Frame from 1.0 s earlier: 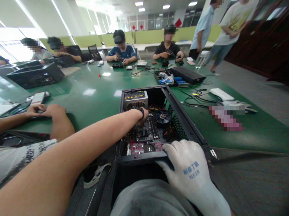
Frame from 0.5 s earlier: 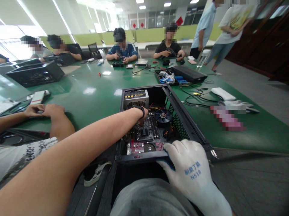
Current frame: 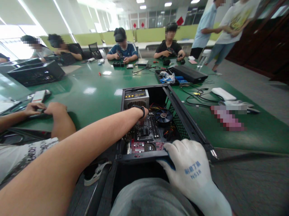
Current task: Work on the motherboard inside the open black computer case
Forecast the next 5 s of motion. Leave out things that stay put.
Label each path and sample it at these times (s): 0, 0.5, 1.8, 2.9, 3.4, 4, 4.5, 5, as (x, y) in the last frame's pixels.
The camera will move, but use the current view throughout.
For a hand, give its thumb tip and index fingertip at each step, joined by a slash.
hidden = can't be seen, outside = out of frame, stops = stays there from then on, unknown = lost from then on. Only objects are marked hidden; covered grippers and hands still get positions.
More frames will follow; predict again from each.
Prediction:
open black computer case: (157, 124) (157, 124) (157, 124) (146, 88) (145, 84) (153, 108) (158, 122) (157, 123)
left hand: (141, 127)/(143, 120) (142, 128)/(143, 120) (145, 127)/(144, 120) (137, 81)/(136, 87) (132, 90)/(131, 92) (147, 101)/(145, 94) (144, 122)/(146, 117) (143, 127)/(143, 120)
right hand: (161, 157)/(166, 150) (161, 158)/(166, 150) (161, 157)/(166, 149) (147, 94)/(151, 89) (149, 90)/(151, 84) (155, 126)/(160, 120) (163, 157)/(165, 149) (162, 158)/(165, 148)

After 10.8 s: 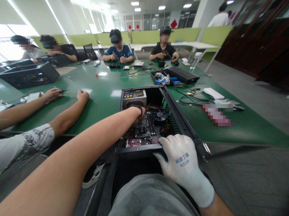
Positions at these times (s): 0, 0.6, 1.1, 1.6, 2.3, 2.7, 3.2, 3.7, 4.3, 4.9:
open black computer case: (154, 121) (154, 122) (154, 121) (154, 122) (154, 122) (154, 121) (152, 119) (143, 90) (144, 89) (150, 113)
left hand: (141, 126)/(139, 119) (141, 124)/(140, 118) (142, 124)/(140, 118) (142, 124)/(140, 118) (142, 126)/(139, 119) (144, 124)/(140, 119) (151, 103)/(146, 105) (136, 81)/(134, 86) (135, 86)/(134, 85) (142, 113)/(140, 109)
right hand: (157, 152)/(160, 144) (157, 153)/(161, 143) (157, 152)/(160, 143) (157, 151)/(161, 142) (157, 152)/(160, 142) (158, 152)/(161, 143) (153, 142)/(160, 136) (142, 95)/(148, 90) (144, 95)/(147, 90) (151, 134)/(157, 128)

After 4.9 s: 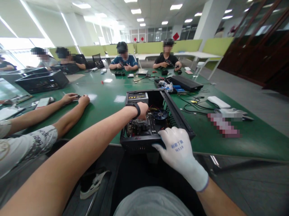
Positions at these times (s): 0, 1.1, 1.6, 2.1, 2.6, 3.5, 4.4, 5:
open black computer case: (154, 121) (157, 130) (156, 130) (156, 130) (156, 130) (156, 130) (156, 130) (153, 120)
left hand: (145, 120)/(144, 116) (144, 133)/(144, 124) (143, 132)/(143, 124) (143, 133)/(144, 125) (140, 132)/(143, 127) (144, 133)/(143, 126) (147, 132)/(144, 126) (150, 95)/(147, 99)
right hand: (155, 143)/(161, 137) (160, 163)/(165, 155) (160, 163)/(165, 155) (160, 163)/(165, 155) (160, 163)/(165, 155) (160, 164)/(165, 155) (160, 163)/(165, 155) (152, 139)/(161, 133)

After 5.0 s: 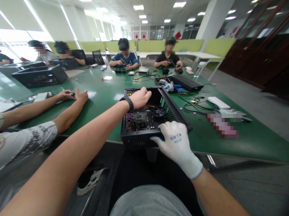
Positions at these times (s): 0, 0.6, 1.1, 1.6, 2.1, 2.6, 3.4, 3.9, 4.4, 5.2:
open black computer case: (153, 118) (145, 93) (148, 101) (154, 125) (155, 127) stops
left hand: (151, 93)/(148, 96) (140, 89)/(136, 91) (143, 95)/(142, 95) (143, 124)/(146, 117) (139, 131)/(140, 124) (140, 131)/(140, 123) (138, 130)/(140, 122) (140, 130)/(141, 123) (143, 131)/(140, 125) (143, 130)/(141, 125)
right hand: (152, 137)/(161, 131) (146, 97)/(149, 92) (147, 111)/(153, 107) (157, 154)/(162, 147) (158, 158)/(163, 151) stops

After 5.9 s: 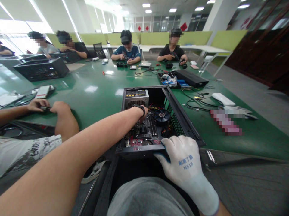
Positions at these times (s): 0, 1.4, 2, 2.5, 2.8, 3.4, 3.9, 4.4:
open black computer case: (156, 122) (156, 121) (155, 119) (155, 119) (155, 120) (150, 96) (149, 88) (154, 109)
left hand: (144, 126)/(143, 118) (153, 114)/(149, 114) (146, 121)/(148, 116) (143, 117)/(145, 113) (150, 114)/(148, 112) (143, 80)/(142, 85) (138, 85)/(136, 85) (147, 107)/(146, 102)
right hand: (158, 152)/(163, 144) (158, 147)/(163, 141) (158, 146)/(162, 139) (157, 146)/(162, 139) (158, 147)/(163, 139) (149, 102)/(155, 98) (147, 94)/(152, 90) (154, 126)/(160, 121)

